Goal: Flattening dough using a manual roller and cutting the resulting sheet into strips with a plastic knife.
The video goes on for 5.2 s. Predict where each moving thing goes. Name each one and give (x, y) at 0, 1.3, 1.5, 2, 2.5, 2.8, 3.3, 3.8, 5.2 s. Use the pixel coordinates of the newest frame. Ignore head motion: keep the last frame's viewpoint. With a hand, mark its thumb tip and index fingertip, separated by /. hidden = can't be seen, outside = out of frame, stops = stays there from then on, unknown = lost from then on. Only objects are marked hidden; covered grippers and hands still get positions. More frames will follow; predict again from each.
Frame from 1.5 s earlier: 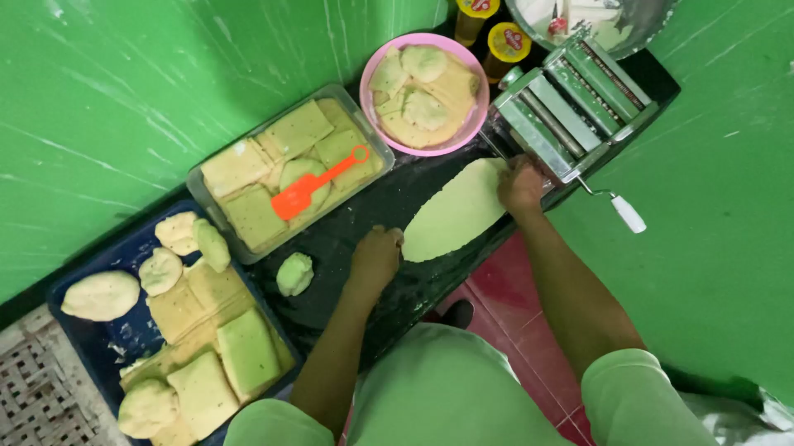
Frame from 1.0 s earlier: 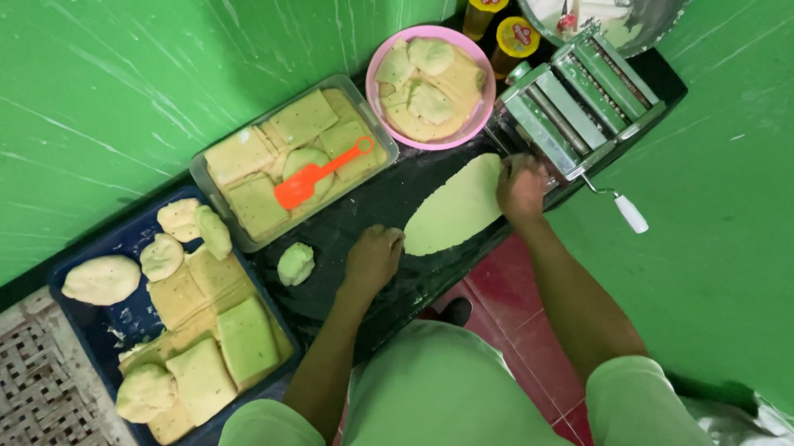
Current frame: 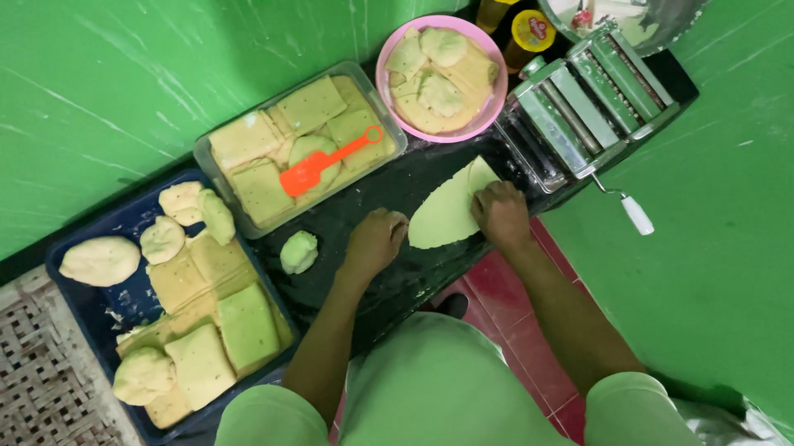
flattened pale dough sheet: (450, 208) (443, 216) (444, 217) (437, 225) (425, 216) (423, 219) (422, 223) (416, 226) (431, 218)
left hand: (404, 231)/(405, 225) (417, 248)/(411, 251) (415, 250)/(408, 253) (447, 187)/(440, 178) (419, 214)/(413, 198) (404, 216)/(402, 197) (418, 239)/(413, 238) (416, 239)/(411, 224) (428, 237)/(419, 203)
right hand: (476, 200)/(480, 200) (470, 210)/(476, 201) (464, 212)/(476, 201) (447, 224)/(451, 214) (423, 242)/(423, 232) (423, 250)/(417, 240) (438, 228)/(433, 219) (420, 223)/(413, 194) (438, 225)/(427, 197)

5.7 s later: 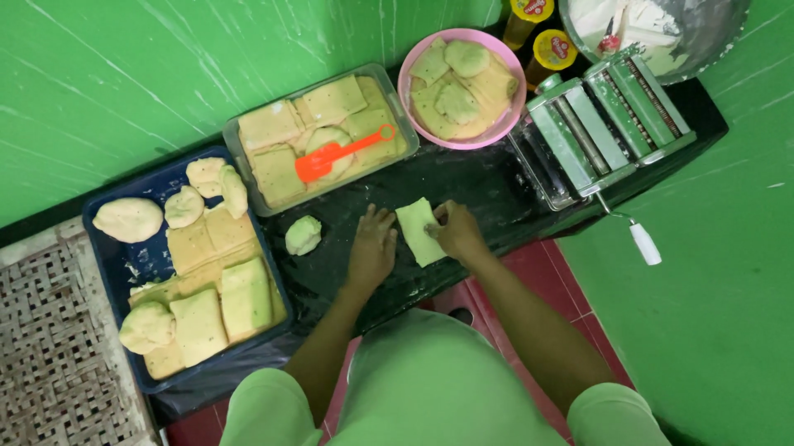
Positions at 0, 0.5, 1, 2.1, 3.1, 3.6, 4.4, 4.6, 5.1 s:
flattened pale dough sheet: (421, 232) (455, 195) (627, 102) (626, 137) (619, 145) (616, 145) (591, 148) (583, 143) (583, 137)
pasta roller crank with white grip: (641, 237) (641, 237) (641, 237) (561, 285) (644, 245) (560, 295) (685, 237) (651, 232) (573, 259)
left hand: (395, 231)/(394, 212) (453, 203)/(461, 185) (629, 119)/(629, 100) (614, 145)/(617, 129) (618, 146)/(615, 134) (615, 144)/(609, 134) (531, 165)/(533, 144) (539, 157)/(549, 152) (551, 147)/(539, 148)
right hand: (426, 229)/(434, 216) (467, 198)/(475, 186) (652, 237)/(669, 221) (567, 298)/(560, 303) (650, 253)/(637, 263) (551, 302)/(558, 304) (678, 240)/(677, 246) (644, 232)/(643, 241) (575, 272)/(574, 277)

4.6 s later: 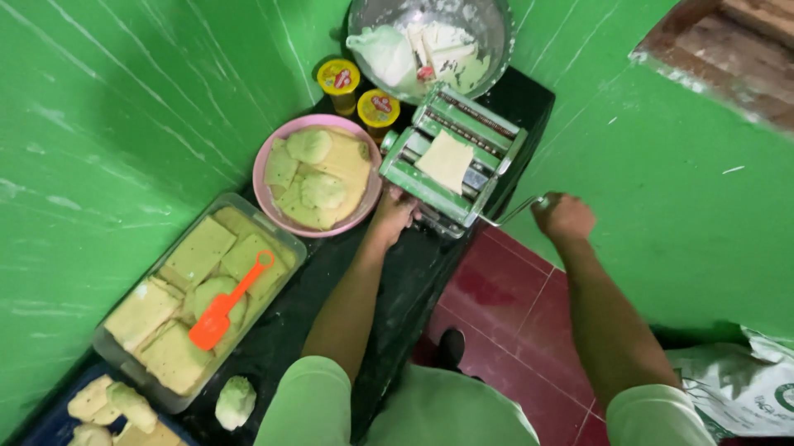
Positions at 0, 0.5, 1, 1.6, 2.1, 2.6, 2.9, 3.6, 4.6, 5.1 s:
flattened pale dough sheet: (445, 161) (434, 172) (423, 210) (411, 213) (406, 214) (407, 214) (406, 216) (400, 218) stops
pasta roller crank with white grip: (543, 203) (499, 262) (536, 282) (555, 190) (490, 265) (527, 275) (563, 217) (498, 241) (566, 181) (512, 217)
left hand: (416, 197)/(421, 188) (413, 196)/(406, 198) (413, 212)/(404, 208) (398, 223)/(390, 218) (385, 225)/(379, 223) (381, 229)/(375, 225) (377, 233)/(370, 227) (367, 240)/(362, 235) (364, 250)/(358, 243) (361, 253)/(358, 247)
right hand: (537, 208)/(542, 214) (506, 274)/(509, 277) (554, 297)/(552, 305) (553, 199)/(558, 204) (499, 273)/(503, 277) (544, 284)/(547, 289) (569, 211)/(576, 227) (500, 251)/(503, 251) (578, 172)/(577, 193) (516, 222)/(523, 225)

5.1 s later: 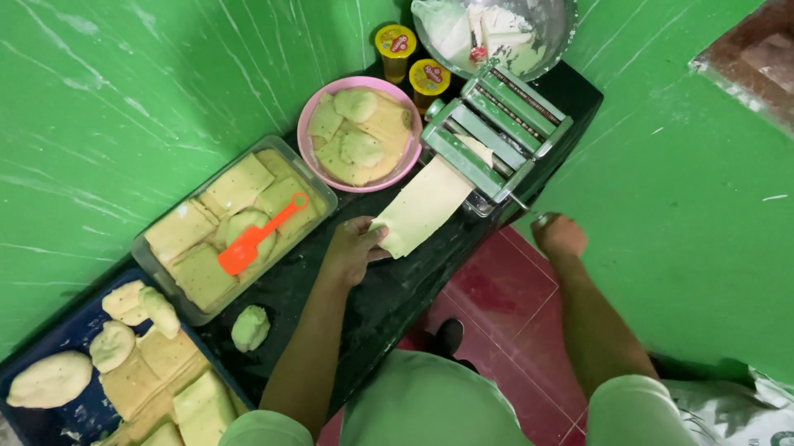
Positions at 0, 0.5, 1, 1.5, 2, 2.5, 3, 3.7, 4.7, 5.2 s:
flattened pale dough sheet: (424, 204) (425, 205) (424, 206) (423, 214) (417, 222) (420, 226) (415, 228) (400, 250) (396, 249) (402, 245)
pasta roller crank with white grip: (542, 222) (522, 274) (613, 187) (527, 235) (534, 247) stops
left hand: (386, 228)/(382, 222) (382, 229)/(377, 225) (383, 234)/(381, 233) (378, 240)/(376, 235) (369, 257)/(366, 251) (369, 269)/(359, 257) (370, 276)/(354, 258) (343, 315)/(330, 296) (364, 332)/(344, 300) (362, 341)/(341, 306)
right hand: (538, 233)/(544, 238) (538, 290)/(538, 298) (603, 182)/(616, 199) (522, 244)/(528, 250) (466, 223)/(462, 206) (468, 177)/(476, 181) (449, 185)/(449, 181) (440, 199)/(441, 195) (375, 230)/(371, 215) (283, 227)/(276, 225)

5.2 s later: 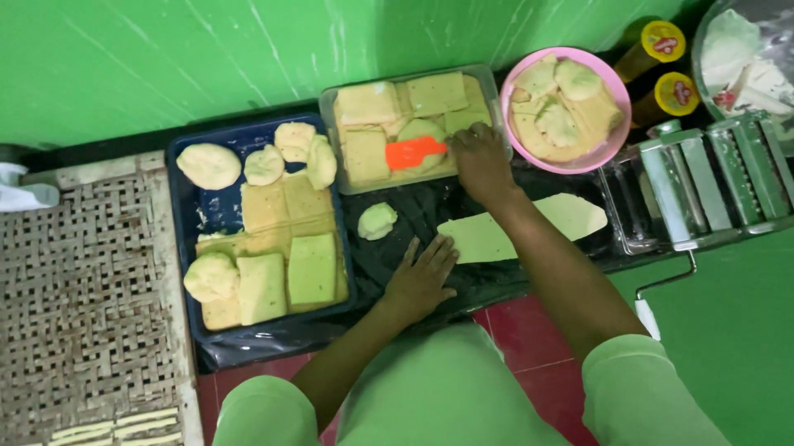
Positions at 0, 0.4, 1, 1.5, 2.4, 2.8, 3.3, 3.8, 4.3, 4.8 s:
orange plastic spatula knife: (434, 149) (447, 164) (474, 266) (453, 266) (451, 266) (450, 264) (449, 262) (447, 262) stops
left hand: (456, 293)/(456, 252) (442, 293)/(443, 260) (430, 258)/(427, 246) (433, 262)/(431, 244) stops
right hand: (455, 152)/(449, 146) (465, 194)/(462, 178) (477, 291)/(479, 284) (453, 282)/(462, 285) (450, 281)/(458, 285) (449, 279)/(455, 280) (449, 280)/(456, 281) (447, 280)/(454, 280) stops

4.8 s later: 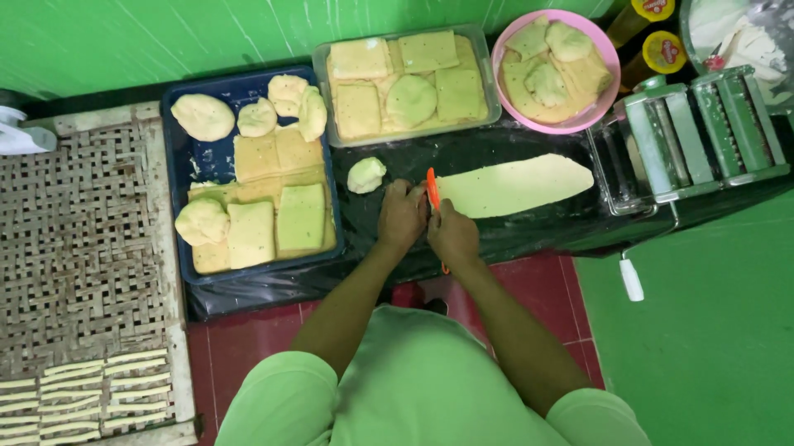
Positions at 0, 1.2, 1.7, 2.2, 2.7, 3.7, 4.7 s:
orange plastic spatula knife: (435, 206) (439, 214) (444, 219) (442, 219) (442, 220) (445, 232) (444, 223)
right hand: (434, 215)/(440, 219) (440, 227)/(444, 226) (441, 231)/(448, 238) (440, 232)/(445, 237) (438, 235)/(445, 240) (441, 247)/(449, 250) (438, 235)/(445, 236)

